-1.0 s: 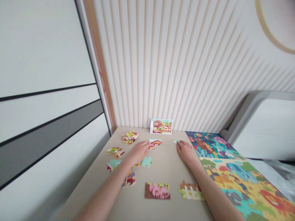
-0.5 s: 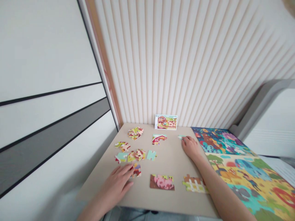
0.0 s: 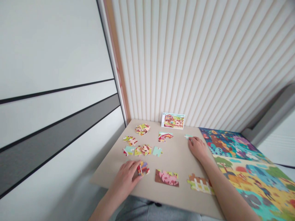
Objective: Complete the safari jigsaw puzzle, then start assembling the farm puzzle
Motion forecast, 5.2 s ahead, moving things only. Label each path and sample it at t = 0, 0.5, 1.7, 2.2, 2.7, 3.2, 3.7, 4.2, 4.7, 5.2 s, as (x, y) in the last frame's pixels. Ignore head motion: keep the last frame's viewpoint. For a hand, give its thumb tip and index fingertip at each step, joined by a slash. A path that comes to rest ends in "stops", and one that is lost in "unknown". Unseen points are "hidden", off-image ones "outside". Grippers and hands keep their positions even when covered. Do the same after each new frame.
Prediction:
plain pale blue puzzle piece: (157, 152) (157, 152) (157, 152) (157, 152) (156, 151) (172, 145) (174, 143) (172, 149) (167, 157) (167, 157)
sky puzzle piece with cloud and greenery: hidden (127, 166) (127, 166) (127, 166) (127, 166) (127, 166) (127, 166) (127, 166) (129, 166) (162, 151)
sky puzzle piece with red roof tip: (129, 150) (131, 150) (175, 136) (173, 135) stops
left hand: (139, 174)/(142, 161) (130, 155)/(132, 145) (164, 141)/(165, 140) (163, 140)/(165, 139) (150, 136)/(155, 133) (163, 143)/(169, 139) (170, 147)/(172, 146) (166, 156)/(165, 159) (126, 171)/(127, 166) (159, 153)/(162, 152)
right hand: (191, 141)/(190, 139) (191, 141)/(190, 139) (180, 135)/(180, 133) (177, 135)/(180, 132) (156, 158)/(159, 150) (175, 145)/(172, 139) (177, 143)/(176, 137) (175, 147)/(174, 147) (169, 154)/(167, 149) (165, 154)/(162, 152)

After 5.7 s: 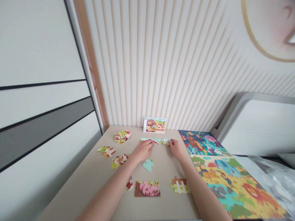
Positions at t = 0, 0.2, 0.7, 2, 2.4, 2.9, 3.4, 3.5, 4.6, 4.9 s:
plain pale blue puzzle piece: (148, 165) (148, 165) (148, 165) (148, 165) (148, 165) (148, 165) (149, 165) (149, 165) (169, 141) (168, 141)
sky puzzle piece with cloud and greenery: (165, 141) (160, 142) (160, 141) (158, 141) (160, 141) stops
left hand: (152, 148)/(156, 145) (150, 148)/(154, 144) (148, 148)/(152, 143) (148, 148)/(153, 143) (149, 148)/(153, 144) (147, 146)/(151, 142) (126, 166)/(131, 162) (126, 167)/(131, 163) (134, 154)/(139, 148) (133, 154)/(139, 148)
right hand: (169, 141)/(169, 145) (165, 141)/(165, 144) (164, 141)/(165, 142) (161, 145)/(159, 142) (173, 144)/(173, 138) (175, 144)/(173, 141) unknown

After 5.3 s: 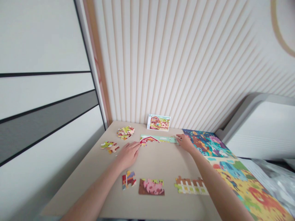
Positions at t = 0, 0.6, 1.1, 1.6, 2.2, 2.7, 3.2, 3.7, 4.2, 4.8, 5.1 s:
right hand: (177, 139)/(176, 136) (181, 142)/(178, 138) (175, 144)/(174, 136) (178, 142)/(178, 142) (178, 147)/(179, 146) (176, 141)/(179, 142) (175, 139)/(179, 144) (173, 141)/(176, 141) (170, 141)/(170, 139) stops

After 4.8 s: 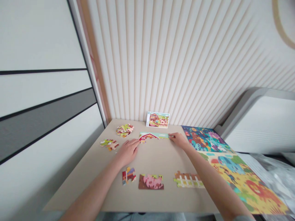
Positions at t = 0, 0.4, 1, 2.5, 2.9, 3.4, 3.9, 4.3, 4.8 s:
red and purple barn door puzzle piece: (129, 176) (129, 176) (129, 176) (129, 176) (129, 176) (129, 176) (129, 176) (130, 172) (136, 172)
left hand: (137, 148)/(142, 142) (137, 148)/(141, 142) (137, 148)/(142, 143) (137, 148)/(141, 142) (136, 148)/(141, 143) (137, 147)/(141, 145) (134, 148)/(139, 146) (140, 187)/(145, 182) (135, 175)/(139, 166)
right hand: (170, 137)/(169, 135) (171, 138)/(168, 135) (180, 141)/(178, 136) (180, 142)/(175, 138) (191, 146)/(185, 139) (183, 145)/(178, 140) stops

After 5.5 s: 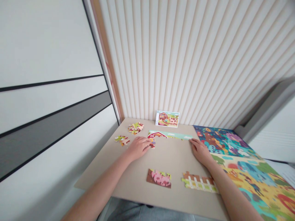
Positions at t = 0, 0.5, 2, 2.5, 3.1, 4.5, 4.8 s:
cow-patterned puzzle piece: hidden hidden (131, 159) (126, 163) stops
green patterned puzzle piece: (120, 139) (120, 139) (120, 139) (120, 139) (122, 138) (119, 132) (120, 146)
left hand: (150, 147)/(153, 144) (146, 147)/(153, 145) (130, 165)/(135, 161) (122, 151)/(125, 147) (122, 142)/(123, 138) (115, 137)/(118, 131) (117, 142)/(122, 142)

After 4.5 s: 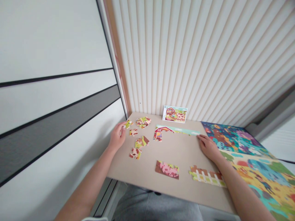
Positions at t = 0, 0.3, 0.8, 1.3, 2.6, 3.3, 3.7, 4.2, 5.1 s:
yellow and brown puzzle piece: (142, 142) (142, 142) (142, 142) (143, 142) (157, 144) stops
green patterned puzzle piece: (128, 125) (129, 138) (132, 142) hidden (130, 141) stops
left hand: (124, 129)/(128, 124) (126, 134)/(131, 134) (138, 146)/(140, 140) (138, 146)/(138, 141) (155, 142)/(158, 142) (158, 150)/(160, 144) (157, 151)/(159, 145) (156, 150)/(160, 145) (156, 148)/(161, 143)

